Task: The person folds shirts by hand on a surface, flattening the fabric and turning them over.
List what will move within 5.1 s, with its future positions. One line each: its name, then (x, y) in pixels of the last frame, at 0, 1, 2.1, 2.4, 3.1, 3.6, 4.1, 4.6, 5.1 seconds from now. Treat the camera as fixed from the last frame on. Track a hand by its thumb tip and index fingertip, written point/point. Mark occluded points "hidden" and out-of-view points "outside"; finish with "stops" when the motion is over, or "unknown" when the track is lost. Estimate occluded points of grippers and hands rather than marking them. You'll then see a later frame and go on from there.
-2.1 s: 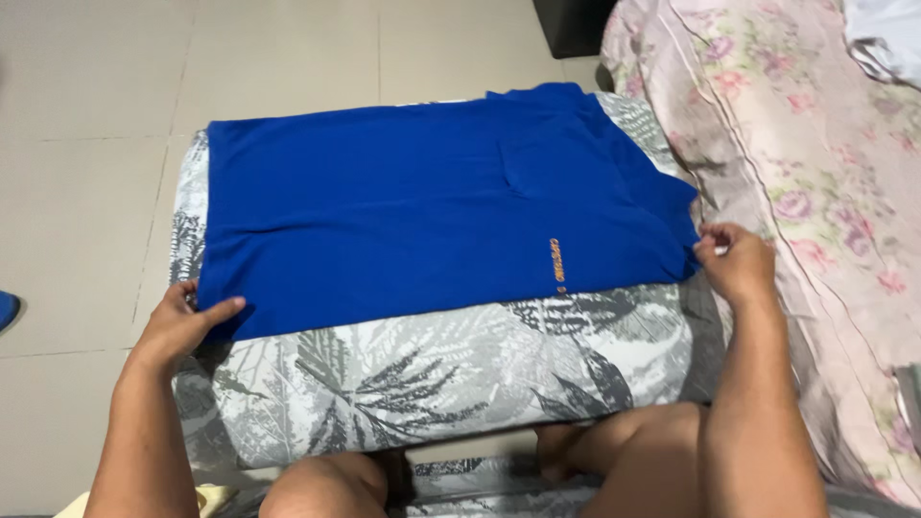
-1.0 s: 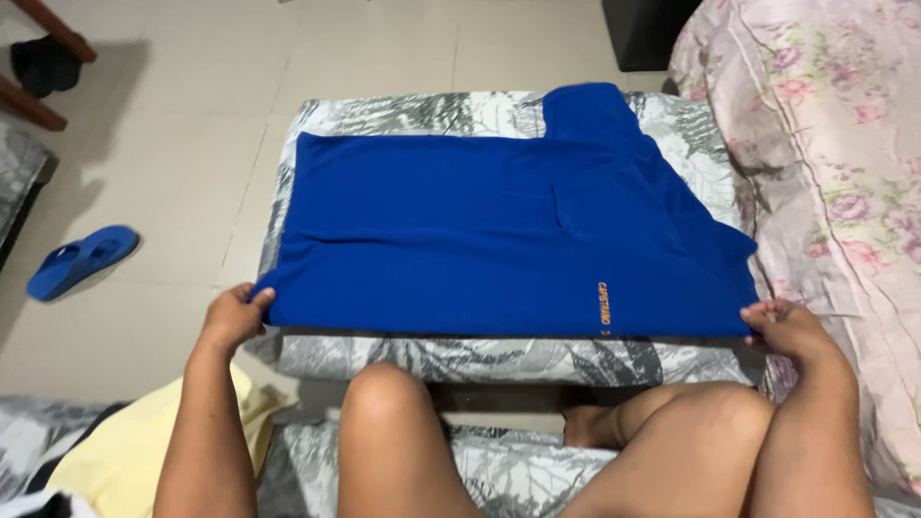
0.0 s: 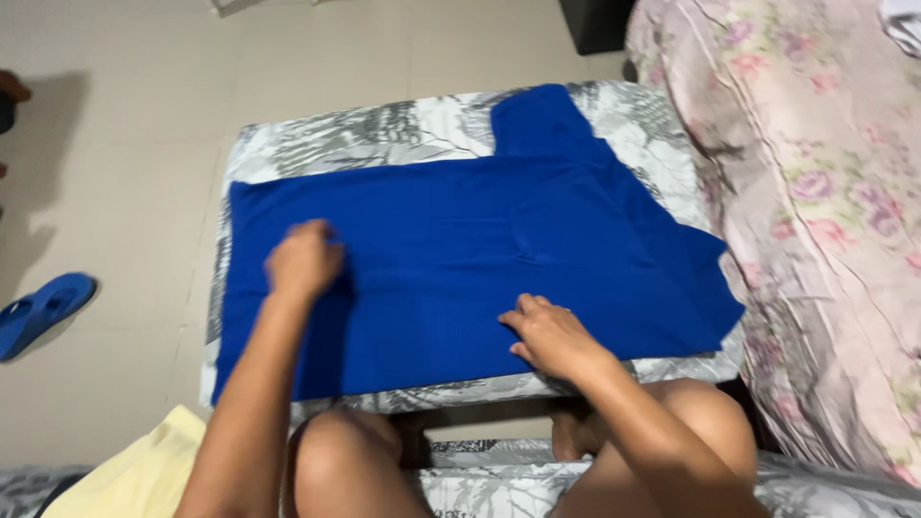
blue polo shirt: (475, 266) (473, 279) (483, 253) (481, 254) (479, 257) (464, 262) (468, 271) (465, 264) (469, 294)
left hand: (336, 248)/(327, 237) (487, 309)/(490, 289) (274, 302)/(258, 296) (261, 292)/(246, 284) (245, 296)/(214, 283) (278, 264)/(268, 254) (291, 192)/(304, 156) (250, 234)/(240, 219) (241, 329)/(244, 322)
right hand: (514, 350)/(502, 319) (612, 278)/(611, 295) (495, 268)/(499, 258) (495, 266)/(500, 253) (485, 261)/(479, 250) (534, 234)/(531, 217) (583, 151)/(615, 132) (625, 167)/(621, 173) (627, 250)/(651, 228)

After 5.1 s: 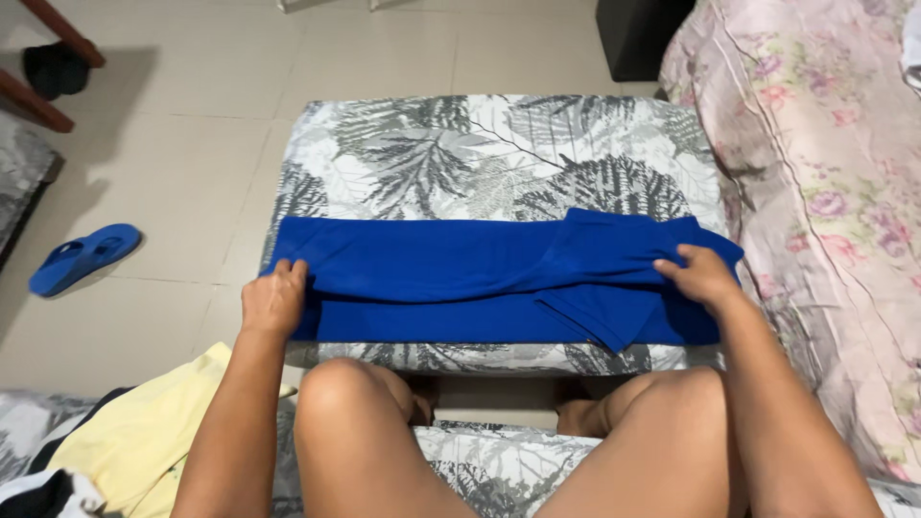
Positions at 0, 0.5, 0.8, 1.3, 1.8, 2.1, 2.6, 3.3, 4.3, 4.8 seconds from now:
blue polo shirt: (504, 281) (506, 285) (485, 285) (498, 286) (506, 290) (490, 290) (521, 290) (519, 289) (487, 286) (527, 297)
left hand: (294, 280)/(297, 274) (349, 266)/(342, 250) (554, 272)/(548, 239) (566, 285)/(582, 256) (507, 274)/(506, 249) (445, 267)/(436, 244) (274, 291)/(257, 290) (302, 283)/(262, 287) (323, 221)/(304, 213) (402, 213)/(405, 206)
right hand: (655, 261)/(678, 246) (657, 262)/(677, 270) (641, 265)/(664, 259) (650, 251)/(654, 239) (680, 258)/(695, 245) (683, 261)/(683, 236) (645, 249)/(658, 229) (556, 312)/(560, 283) (521, 265)/(509, 250) (527, 281)/(545, 248)

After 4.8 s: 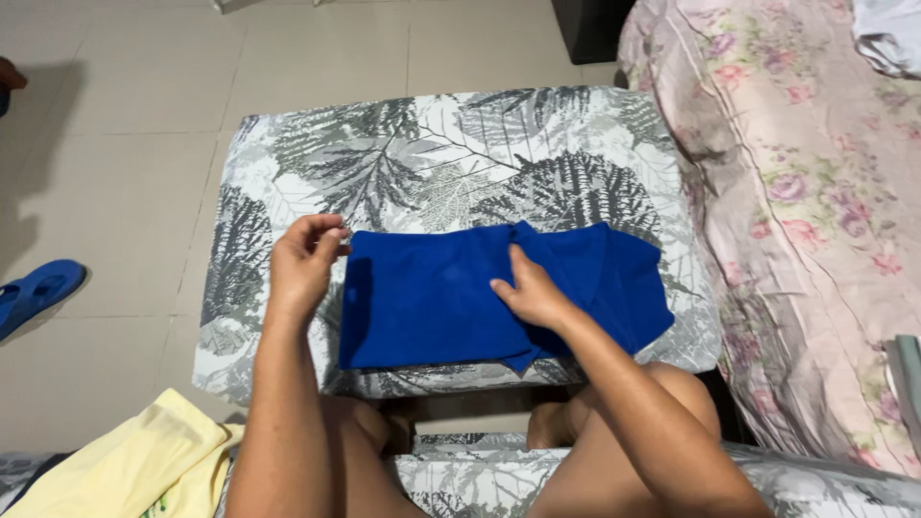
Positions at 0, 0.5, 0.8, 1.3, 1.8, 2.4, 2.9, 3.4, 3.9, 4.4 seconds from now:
blue polo shirt: (489, 299) (530, 294) (541, 287) (531, 292) (533, 298) (532, 304) (533, 300) (531, 292) (535, 302) (512, 178)
left hand: (339, 231)/(342, 222) (360, 239)/(359, 229) (377, 247)/(377, 234) (411, 239)/(409, 229) (430, 232)/(421, 232) (457, 263)/(453, 249) (450, 242)/(438, 243) (472, 277)/(458, 232) (446, 270)/(432, 268) (387, 211)/(392, 199)
right hand: (486, 283)/(504, 245) (613, 273)/(628, 246) (640, 262)/(644, 229) (588, 258)/(598, 220) (505, 253)/(506, 220) (490, 277)/(493, 265) (496, 261)/(498, 251) (553, 280)/(569, 230) (590, 268)/(598, 232) (617, 220)/(614, 202)

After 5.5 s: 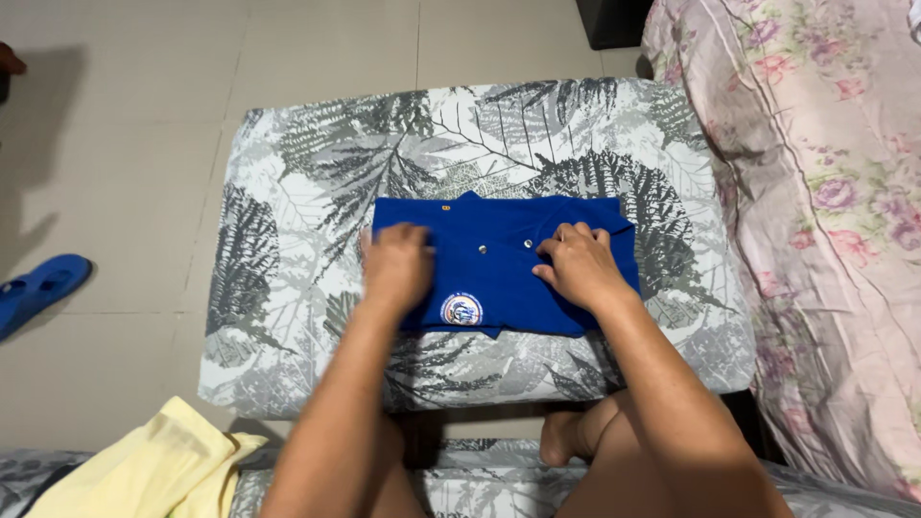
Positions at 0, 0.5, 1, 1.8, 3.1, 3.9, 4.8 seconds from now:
left hand: (430, 249)/(426, 230) (507, 267)/(512, 263) (514, 270)/(518, 264) (517, 257)/(513, 256) (514, 255)/(509, 257) stops
right hand: (535, 271)/(541, 252) (527, 265)/(537, 261) (526, 260)/(520, 245) (525, 255)/(522, 261) (521, 267)/(526, 255) (523, 267)/(526, 255) (516, 275)/(526, 250)

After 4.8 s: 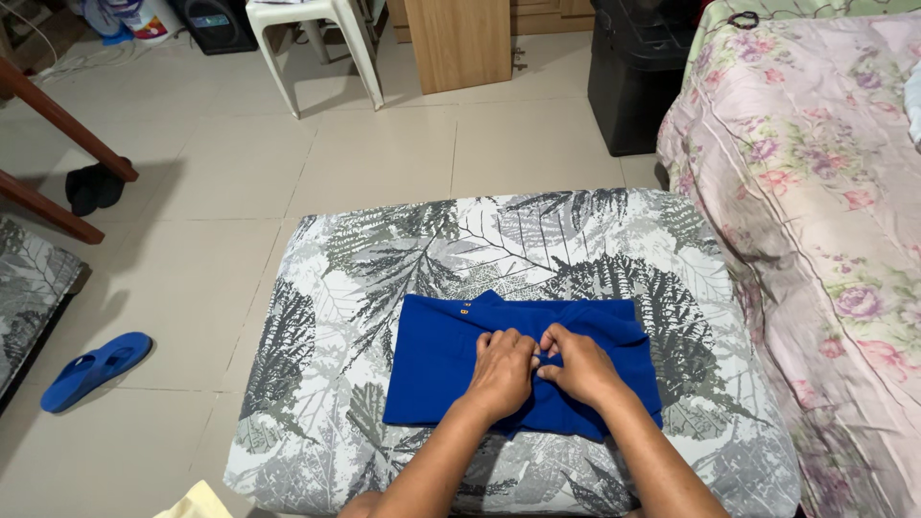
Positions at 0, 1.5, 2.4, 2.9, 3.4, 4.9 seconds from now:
left hand: (532, 360)/(532, 356) (486, 354)/(461, 312) (527, 393)/(502, 316) (488, 342)/(450, 305) (455, 333)/(412, 301) (442, 347)/(412, 312)
right hand: (538, 374)/(549, 349) (594, 366)/(617, 352) (520, 393)/(533, 323) (553, 353)/(590, 313) (588, 344)/(642, 303) (496, 415)/(498, 351)

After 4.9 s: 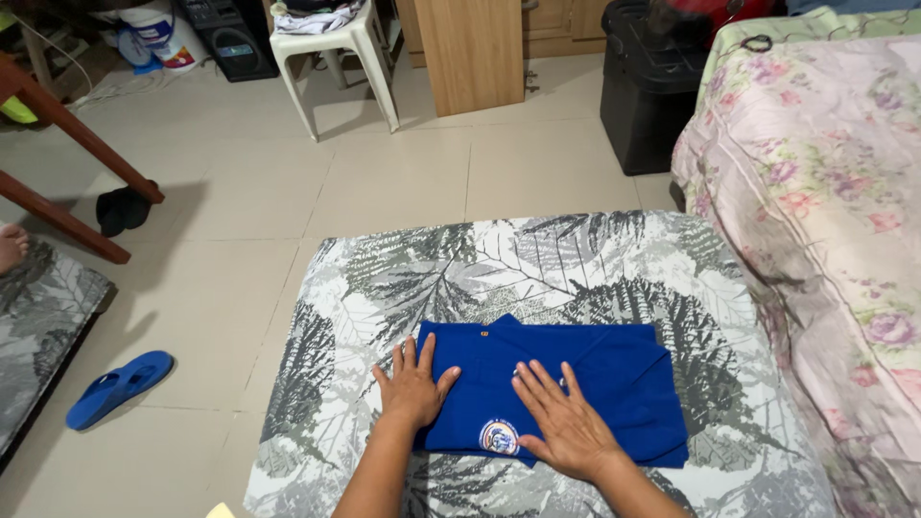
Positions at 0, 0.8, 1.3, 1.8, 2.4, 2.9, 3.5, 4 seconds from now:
blue polo shirt: (547, 391) (541, 396) (535, 392) (586, 450) outside outside hidden hidden
left hand: (458, 369)/(427, 334) (446, 361)/(408, 346) (442, 367)/(441, 364) (457, 402)/(458, 384) outside outside (755, 498)/(759, 472) outside
right hand: (514, 441)/(515, 375) (620, 384)/(681, 370) (623, 381)/(651, 374) (690, 404)/(724, 375) outside outside outside outside

